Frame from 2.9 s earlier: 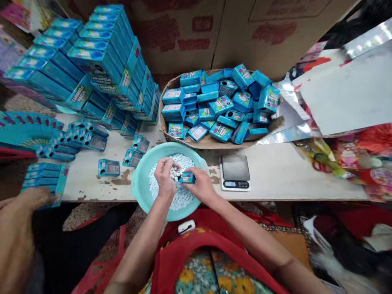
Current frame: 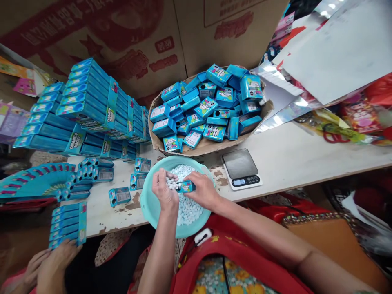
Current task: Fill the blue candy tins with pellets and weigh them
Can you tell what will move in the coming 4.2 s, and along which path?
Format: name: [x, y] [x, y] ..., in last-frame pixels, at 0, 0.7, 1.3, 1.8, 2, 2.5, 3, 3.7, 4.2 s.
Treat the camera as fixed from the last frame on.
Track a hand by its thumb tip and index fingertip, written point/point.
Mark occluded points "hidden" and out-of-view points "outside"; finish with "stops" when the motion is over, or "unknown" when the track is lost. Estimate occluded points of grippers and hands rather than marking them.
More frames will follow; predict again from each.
blue candy tin: [186, 187] [183, 185] [163, 190] [237, 160] [242, 159] stops
blue candy tin: hidden hidden hidden hidden hidden [235, 130] [198, 182] [183, 195] [184, 193]
left hand: [162, 170]/[164, 175] [160, 170]/[163, 178] [167, 192]/[158, 184] [182, 162]/[180, 154] [217, 125]/[219, 114] [229, 137]/[235, 117] unknown
right hand: [184, 191]/[183, 183] [183, 191]/[182, 182] [182, 181]/[185, 163] [235, 167]/[240, 159] [243, 164]/[248, 156] [244, 153]/[254, 127] [193, 192]/[200, 182] [182, 200]/[180, 191] [182, 198]/[180, 188]

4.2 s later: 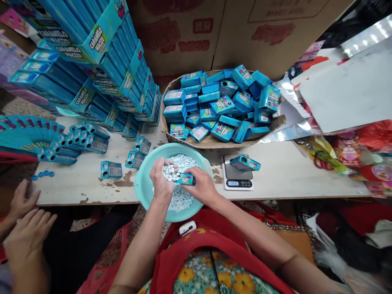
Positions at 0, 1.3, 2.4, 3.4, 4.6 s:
blue candy tin: [186, 178] [184, 174] [183, 177] [189, 176] [222, 181]
left hand: [163, 157]/[167, 164] [164, 161]/[166, 161] [166, 161]/[165, 163] [172, 156]/[172, 162] [188, 187]/[186, 187]
right hand: [183, 183]/[183, 173] [185, 179]/[185, 170] [182, 182]/[180, 174] [186, 182]/[186, 173] [219, 190]/[223, 176]

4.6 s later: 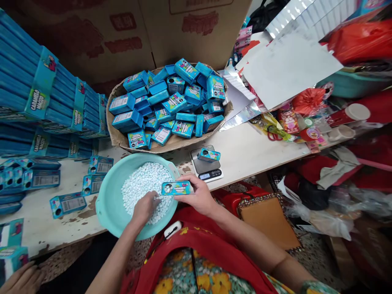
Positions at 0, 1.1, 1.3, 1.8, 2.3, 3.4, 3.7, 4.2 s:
blue candy tin: [176, 189] [244, 171] [245, 170] [241, 169] [247, 169] stops
left hand: [158, 199]/[157, 199] [208, 148]/[207, 151] [207, 150]/[207, 151] [207, 150]/[209, 149] [166, 177]/[164, 175] [221, 154]/[218, 150] [215, 152]/[213, 152] [164, 174]/[162, 173]
right hand: [174, 199]/[177, 183] [242, 176]/[245, 169] [244, 175]/[247, 168] [240, 173]/[242, 167] [244, 172]/[248, 167] [245, 173]/[248, 167] [243, 172]/[246, 167] [243, 169]/[247, 164]

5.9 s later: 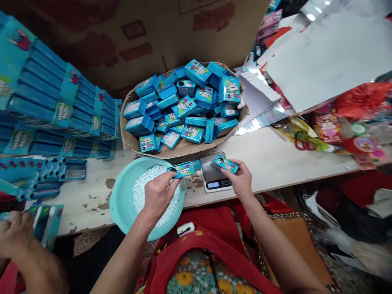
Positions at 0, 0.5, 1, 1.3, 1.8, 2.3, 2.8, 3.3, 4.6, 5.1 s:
blue candy tin: [184, 170] [97, 178] [102, 177] [105, 177] [91, 184] stops
blue candy tin: [225, 165] [216, 166] [216, 166] [216, 166] [216, 166] [206, 168] [157, 195] [175, 186] [217, 166] [217, 166]
left hand: [180, 179]/[178, 177] [103, 179]/[97, 186] unknown
right hand: [224, 170]/[230, 163] [239, 178]/[243, 171] [228, 183]/[233, 177] [223, 184]/[229, 178] [226, 183]/[231, 179] [200, 174]/[208, 165] [150, 204]/[153, 191] [172, 194]/[176, 181] [167, 199]/[174, 182] [161, 197]/[169, 184]

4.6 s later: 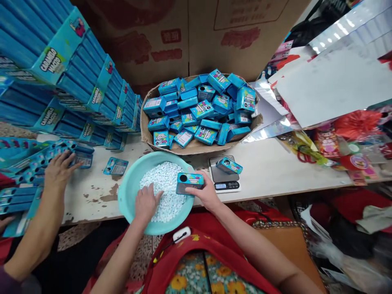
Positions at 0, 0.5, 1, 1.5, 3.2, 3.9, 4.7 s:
blue candy tin: [190, 182] [183, 181] [174, 186] [172, 186] [229, 165] stops
blue candy tin: hidden hidden hidden hidden [178, 173] [166, 192] [169, 185]
left hand: [162, 192]/[155, 183] [182, 194]/[179, 190] [149, 183]/[148, 181] [144, 175]/[148, 180] unknown
right hand: [185, 190]/[191, 176] [177, 189]/[185, 177] [165, 194]/[166, 184] [161, 197]/[163, 186] [174, 179]/[179, 169] [160, 197]/[161, 187] [162, 194]/[163, 183]

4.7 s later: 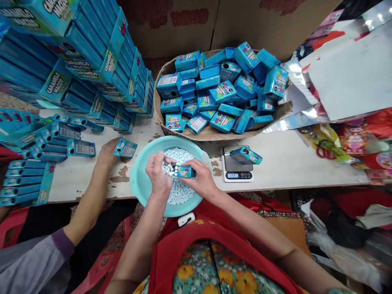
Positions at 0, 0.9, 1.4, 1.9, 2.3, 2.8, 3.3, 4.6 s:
blue candy tin: [246, 156] [246, 156] [246, 156] [246, 156] [246, 156] [231, 163] [200, 171] [259, 154]
blue candy tin: [185, 171] [182, 172] [184, 176] [239, 187] [278, 171] stops
left hand: [162, 153]/[165, 160] [167, 152]/[169, 159] [181, 155]/[180, 161] [179, 161]/[177, 168] [185, 171]/[183, 169] [178, 158]/[186, 160] [178, 157]/[182, 159] [188, 177]/[191, 167]
right hand: [179, 179]/[180, 169] [180, 178]/[181, 167] [185, 182]/[184, 173] [242, 196]/[248, 180] [277, 171]/[296, 170] [230, 168]/[235, 158] [199, 177]/[201, 166] [216, 171]/[209, 162]

